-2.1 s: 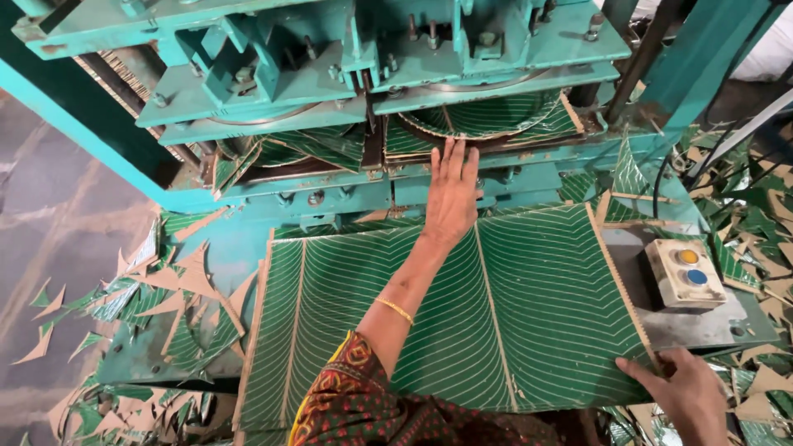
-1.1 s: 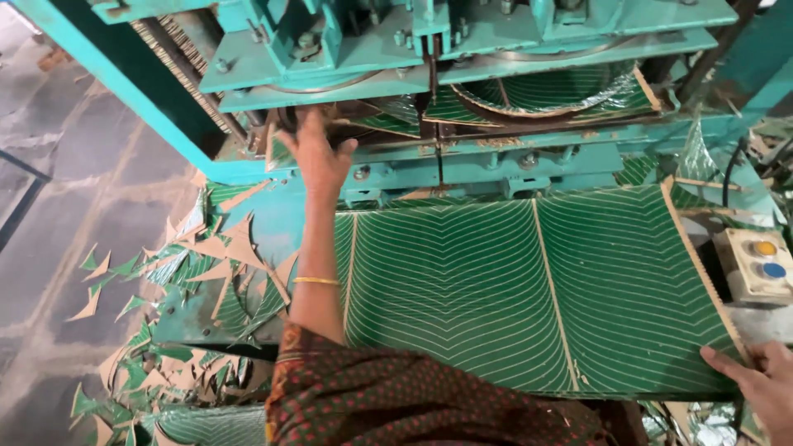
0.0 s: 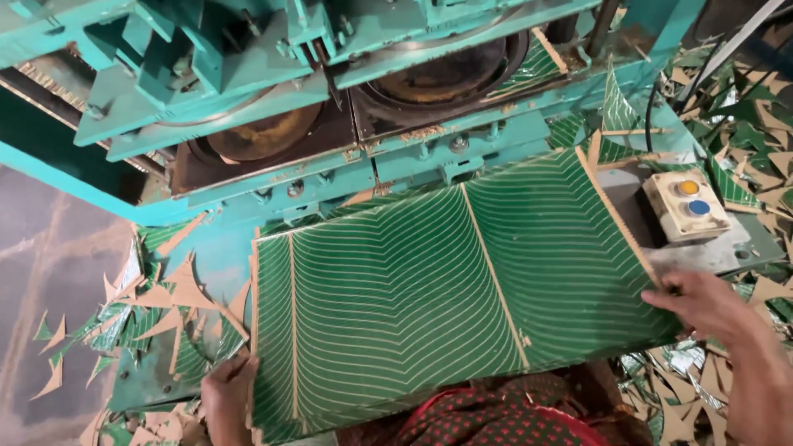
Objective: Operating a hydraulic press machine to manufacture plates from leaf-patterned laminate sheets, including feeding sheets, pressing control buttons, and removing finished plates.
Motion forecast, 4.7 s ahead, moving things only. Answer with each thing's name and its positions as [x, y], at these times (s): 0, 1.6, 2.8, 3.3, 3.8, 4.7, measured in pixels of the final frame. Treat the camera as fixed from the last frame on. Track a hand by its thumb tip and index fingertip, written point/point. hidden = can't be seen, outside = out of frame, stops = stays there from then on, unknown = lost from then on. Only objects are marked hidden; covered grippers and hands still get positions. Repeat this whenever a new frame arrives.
green leaf-patterned laminate sheet: [446, 291] [449, 296] [390, 146] [382, 125] [377, 119] [372, 118]
left hand: [255, 365]/[246, 361] [233, 351]/[224, 363] [186, 233]/[185, 219] [190, 192]/[185, 184] [189, 192]/[177, 193] [335, 318]/[297, 296]
right hand: [652, 284]/[661, 284] [666, 282]/[661, 280] [625, 110]/[626, 104] [584, 80]/[586, 79] [580, 84]/[581, 85] [669, 223]/[694, 207]

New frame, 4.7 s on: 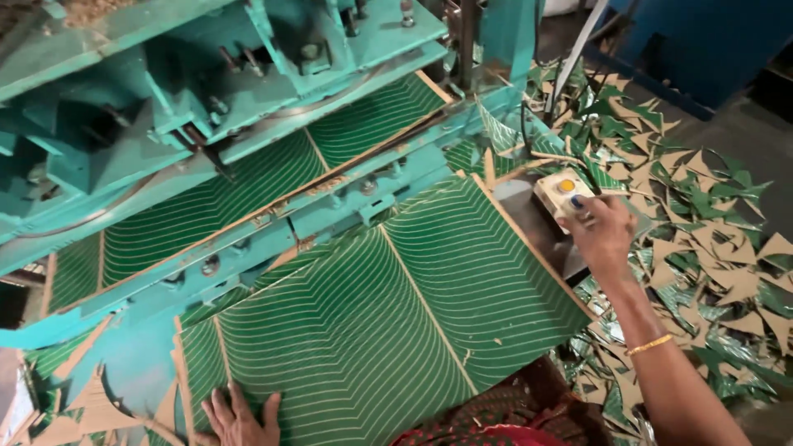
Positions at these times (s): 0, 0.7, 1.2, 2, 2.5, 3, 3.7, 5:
left hand: [279, 394]/[230, 382] [272, 395]/[220, 390] [270, 396]/[218, 391] outside outside outside outside [206, 133]/[212, 112]
right hand: [564, 224]/[579, 206] [564, 235]/[585, 222] [579, 235]/[600, 220] outside outside outside outside unknown

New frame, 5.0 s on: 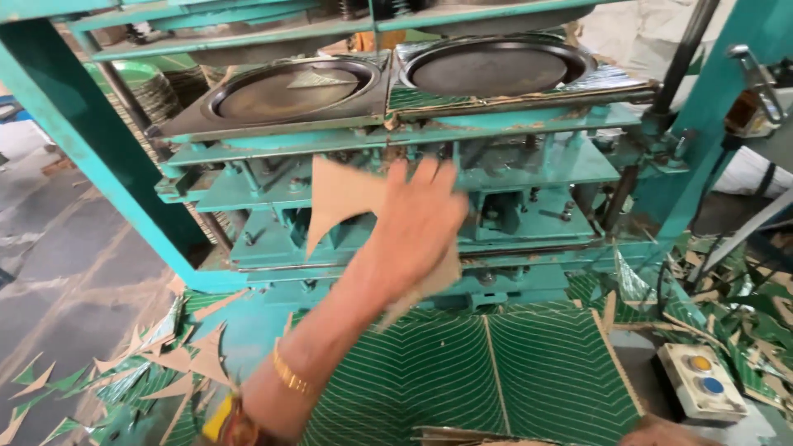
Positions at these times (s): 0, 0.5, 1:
long jagged green laminate offcut: [520, 99] [437, 180] hidden
left hand: [433, 219]/[440, 210] [287, 245]/[284, 236] [260, 425]/[238, 362]

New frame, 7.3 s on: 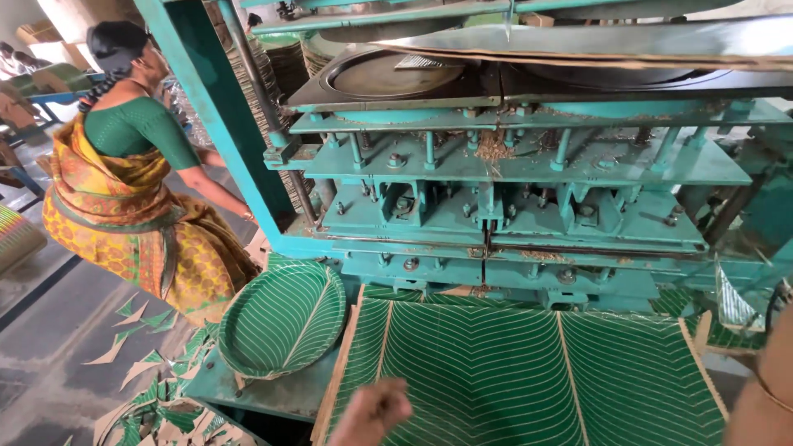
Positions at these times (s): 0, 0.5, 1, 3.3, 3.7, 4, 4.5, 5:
green leaf-patterned laminate sheet: hidden [595, 109] [520, 72] [526, 84] [526, 84] [526, 84] hidden hidden
left hand: [407, 410]/[404, 386] [268, 113]/[284, 120] [246, 98]/[252, 105] [404, 396]/[378, 361] [402, 396]/[378, 362] [405, 397]/[380, 363] [407, 396]/[384, 364] [388, 290]/[347, 263]

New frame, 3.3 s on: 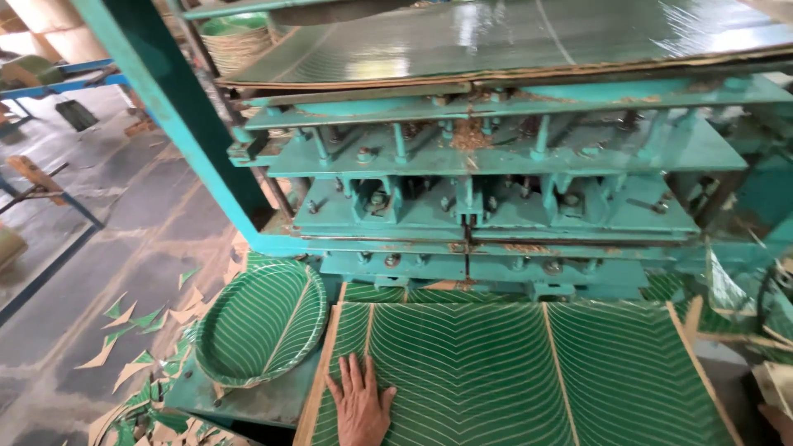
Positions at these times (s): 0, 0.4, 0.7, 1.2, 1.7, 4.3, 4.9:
round green leaf-patterned plate: hidden hidden hidden hidden hidden [520, 375] [509, 409]
round green leaf-patterned plate: hidden hidden hidden hidden hidden [407, 232] [440, 286]
left hand: [393, 387]/[365, 354] [391, 387]/[365, 354] [394, 388]/[367, 355] [397, 386]/[372, 356] [370, 282]/[324, 256] outside/[536, 419] [455, 362]/[458, 351]

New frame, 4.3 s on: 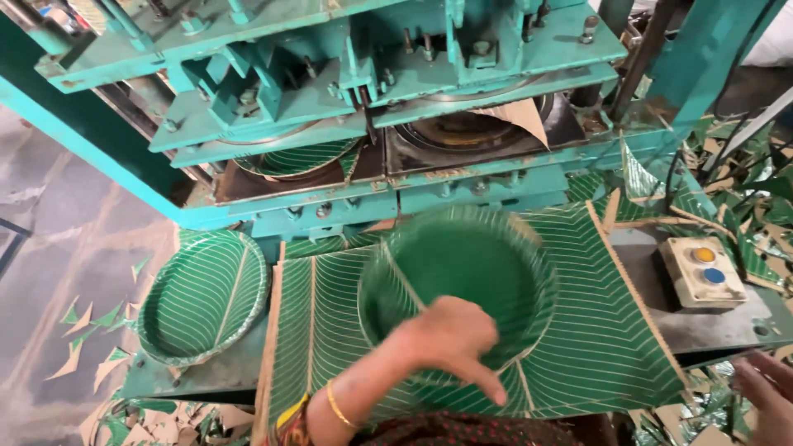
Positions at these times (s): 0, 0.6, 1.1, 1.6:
round green leaf-patterned plate: [456, 295] [448, 331] hidden hidden
round green leaf-patterned plate: [297, 159] [347, 214] [452, 322] [452, 322]
small green triangular scrap: hidden hidden [351, 149] [365, 169]
tan-backed triangular scrap: [518, 118] [518, 118] [523, 115] [480, 139]
left hand: [494, 381]/[473, 336] [388, 296]/[390, 284] [388, 254]/[357, 211] [383, 225]/[391, 206]
right hand: [716, 354]/[728, 343] [454, 167]/[452, 129] [430, 142]/[462, 104] [522, 254]/[533, 223]

